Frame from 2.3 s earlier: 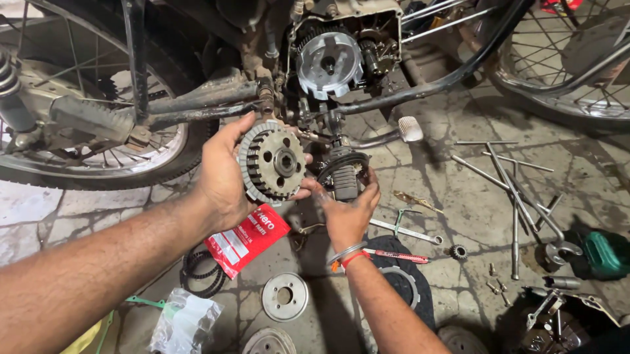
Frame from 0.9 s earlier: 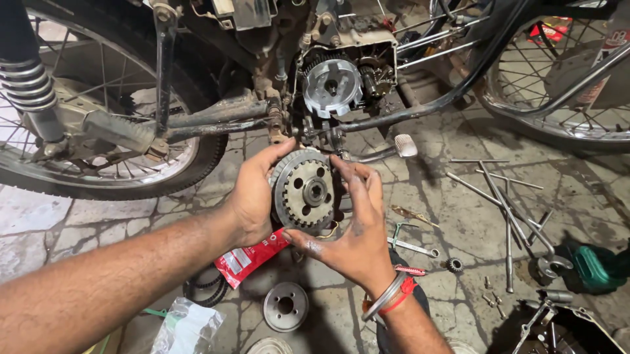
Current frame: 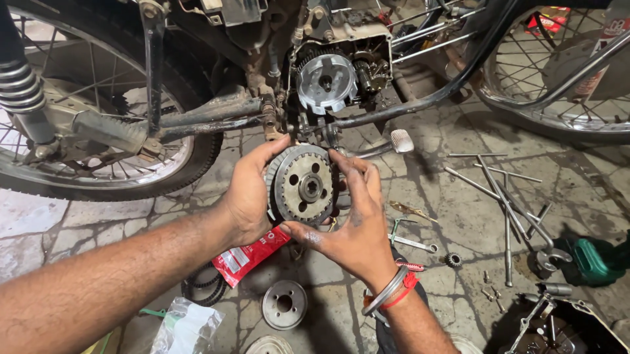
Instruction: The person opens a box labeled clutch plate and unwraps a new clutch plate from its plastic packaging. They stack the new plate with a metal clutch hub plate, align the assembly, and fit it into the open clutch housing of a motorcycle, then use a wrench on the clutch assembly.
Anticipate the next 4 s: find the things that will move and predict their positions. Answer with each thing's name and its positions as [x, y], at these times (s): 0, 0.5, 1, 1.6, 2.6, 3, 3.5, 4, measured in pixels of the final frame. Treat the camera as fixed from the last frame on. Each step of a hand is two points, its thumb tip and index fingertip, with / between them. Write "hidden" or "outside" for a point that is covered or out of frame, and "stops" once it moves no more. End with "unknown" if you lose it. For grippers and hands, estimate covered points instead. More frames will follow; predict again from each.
splined metal clutch hub: [303, 185] [302, 184] [302, 185] [303, 189] [309, 193] [317, 195] [318, 204] [305, 195]
dark steel clutch ring: [304, 185] [304, 185] [299, 185] [299, 189] [306, 193] [313, 195] hidden hidden
grey clutch friction plate: [391, 294] [391, 294] [391, 294] [391, 294] [392, 290] [386, 200] [321, 205] [305, 197]
left hand: [282, 139]/[322, 152] [282, 138]/[318, 152] [286, 137]/[324, 154] [293, 140]/[330, 160] [302, 146]/[338, 166] [309, 145]/[348, 166] [313, 151]/[344, 170] [301, 149]/[331, 165]
right hand: [287, 229]/[334, 153] [285, 229]/[332, 154] [283, 230]/[327, 153] [368, 196]/[373, 179] [375, 304]/[404, 263] [345, 224]/[407, 157] [295, 243]/[341, 164] [332, 218]/[368, 173]

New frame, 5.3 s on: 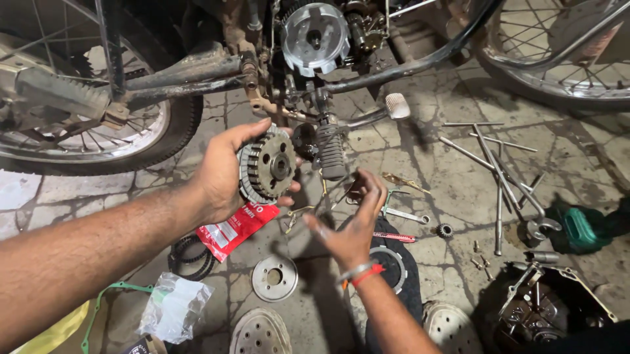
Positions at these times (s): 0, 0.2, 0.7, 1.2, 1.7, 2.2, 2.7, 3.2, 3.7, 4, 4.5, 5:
splined metal clutch hub: [269, 167] [285, 172] [286, 174] [286, 175] [287, 175] [287, 175] [289, 177] [289, 180] [298, 183] [297, 178] [310, 181] [301, 182]
grey clutch friction plate: [266, 167] [283, 173] [282, 175] [282, 176] [282, 176] [284, 176] hidden hidden hidden hidden hidden hidden
dark steel clutch ring: [345, 199] [303, 178] [291, 174] [291, 175] [291, 175] [291, 175] [288, 178] [285, 180] [294, 183] [293, 178] hidden hidden
grey clutch friction plate: [384, 270] [384, 270] [384, 270] [384, 270] [384, 270] [384, 270] [384, 270] [384, 270] [386, 269] [390, 275] [326, 184] [306, 183]
left hand: [262, 120]/[292, 135] [281, 123]/[311, 142] [277, 124]/[310, 143] [276, 124]/[306, 141] [279, 124]/[312, 140] [280, 125]/[312, 140] [285, 126]/[315, 145] [292, 134]/[317, 154] [304, 138]/[326, 158] [299, 131]/[325, 151] [300, 120]/[338, 142] [296, 129]/[324, 160]
right hand: [304, 208]/[365, 168] [279, 218]/[332, 140] [268, 221]/[306, 133] [271, 219]/[309, 132] [274, 225]/[306, 133] [275, 224]/[307, 132] [275, 226]/[303, 135] [377, 203]/[387, 199] [367, 288]/[401, 242] [382, 248]/[413, 213] [285, 226]/[334, 132] [276, 233]/[317, 141]

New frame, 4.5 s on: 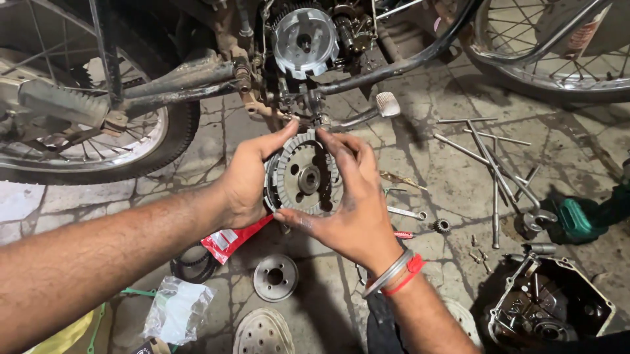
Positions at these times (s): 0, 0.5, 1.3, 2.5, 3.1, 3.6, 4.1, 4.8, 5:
splined metal clutch hub: [301, 178] [292, 179] [266, 173] [285, 175] [286, 176] [284, 176] [286, 175] [287, 181] [290, 180]
grey clutch friction plate: [308, 175] [293, 177] [263, 172] [277, 175] [278, 176] [278, 176] hidden hidden hidden
dark steel clutch ring: hidden hidden [327, 150] [289, 174] [290, 175] [288, 176] [285, 175] [284, 181] [288, 180]
left hand: [290, 119]/[327, 140] [286, 128]/[314, 157] [258, 128]/[289, 145] [273, 125]/[305, 143] [276, 124]/[308, 142] [274, 124]/[308, 139] [279, 124]/[310, 143] [287, 138]/[316, 154] [291, 138]/[319, 155]
right hand: [278, 221]/[321, 129] [270, 229]/[306, 139] [301, 174]/[346, 129] [268, 230]/[306, 132] [277, 226]/[304, 132] [274, 226]/[302, 131] [271, 226]/[305, 131] [370, 256]/[404, 243] [362, 286]/[399, 244]

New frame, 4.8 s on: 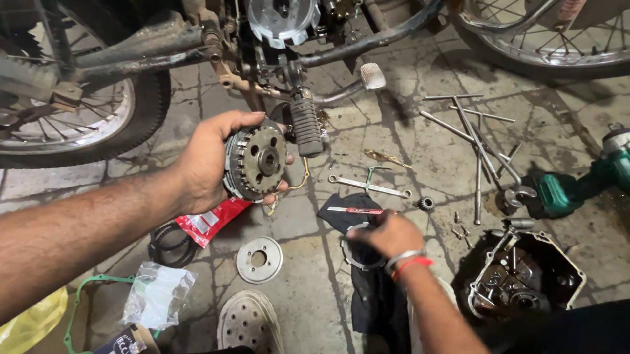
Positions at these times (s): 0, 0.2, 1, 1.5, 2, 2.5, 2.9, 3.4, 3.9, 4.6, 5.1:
splined metal clutch hub: [257, 160] [261, 160] [266, 163] [257, 166] [240, 152] [242, 153] [238, 137] [249, 149] [249, 154] [254, 153] [275, 144]
grey clutch friction plate: [364, 247] [365, 245] [265, 158] [251, 164] [234, 153] [233, 150] [228, 134] [240, 147] [240, 152] hidden hidden
round silver pressure plate: [259, 260] [259, 260] [259, 260] [259, 260] [259, 260] [249, 265] [269, 200] [273, 152] [273, 148] [264, 149] [286, 142]
left hand: [254, 113]/[288, 131] [259, 113]/[292, 132] [252, 105]/[290, 124] [244, 108]/[282, 127] [229, 102]/[269, 121] [230, 99]/[272, 117] [221, 86]/[265, 101] [248, 93]/[282, 109] [258, 96]/[289, 118] [262, 90]/[290, 123] [258, 94]/[283, 129]
right hand: [350, 236]/[384, 222] [343, 265]/[379, 223] [243, 209]/[284, 110] [238, 222]/[265, 118] [292, 188]/[303, 174] [249, 287]/[251, 235] [256, 238]/[275, 176] [258, 199]/[295, 102] [270, 200]/[288, 103] [261, 206]/[279, 108] [258, 169]/[268, 131]

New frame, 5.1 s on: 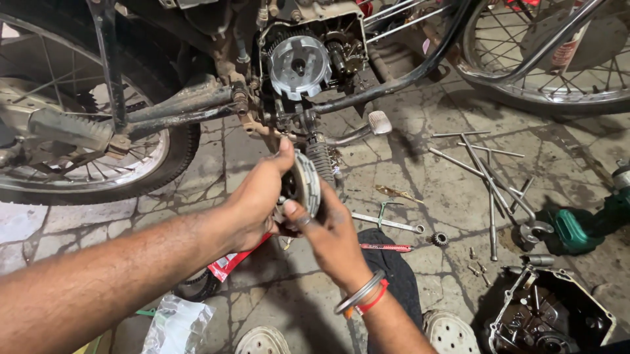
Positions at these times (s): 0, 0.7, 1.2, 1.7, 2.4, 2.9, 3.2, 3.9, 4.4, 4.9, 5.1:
splined metal clutch hub: [300, 185] [322, 174] [321, 131] [341, 147] [329, 155] [332, 161] [340, 148] [334, 163] [356, 158] [492, 177] [503, 190]
left hand: [286, 142]/[307, 171] [298, 161]/[301, 163] [293, 135]/[279, 127] [332, 160]/[330, 131] [308, 164]/[308, 156] [308, 170]/[309, 164] [315, 158]/[315, 157] [301, 177]/[306, 163] [332, 180]/[334, 176] [459, 214]/[449, 232] [466, 179]/[471, 196]
right hand: [287, 209]/[294, 173] [355, 184]/[336, 173] [348, 127]/[351, 115] [361, 148]/[362, 134] [342, 153]/[343, 137] [343, 158]/[345, 141] [356, 153]/[374, 134] [336, 184]/[350, 182] [356, 176]/[371, 175] [511, 194]/[548, 168] [532, 202]/[552, 178]

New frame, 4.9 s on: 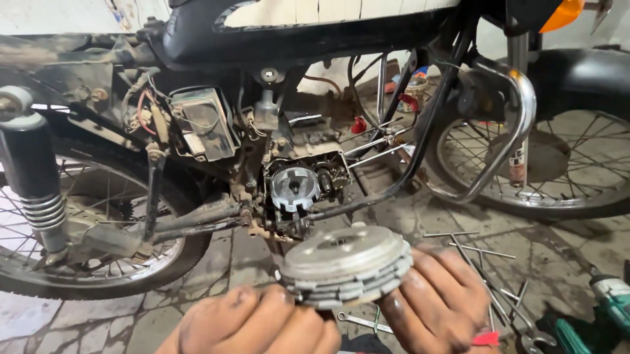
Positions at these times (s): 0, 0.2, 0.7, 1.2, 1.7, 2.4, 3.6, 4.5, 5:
splined metal clutch hub: [346, 280] [348, 290] [328, 253] [300, 204] [298, 189] [295, 185] stops
round silver pressure plate: [343, 252] [344, 261] [326, 234] hidden hidden hidden hidden hidden hidden
left hand: [311, 306]/[303, 318] [303, 286]/[306, 296] [286, 265]/[279, 263] [278, 227]/[283, 222] [276, 209]/[282, 202] [273, 206]/[281, 198] stops
right hand: [379, 289]/[389, 273] [391, 296]/[395, 279] [364, 269]/[370, 260] [310, 223]/[314, 216] [304, 201]/[310, 198] [302, 195]/[308, 194] [303, 194]/[309, 192] [306, 199]/[307, 188] [307, 194]/[306, 187]

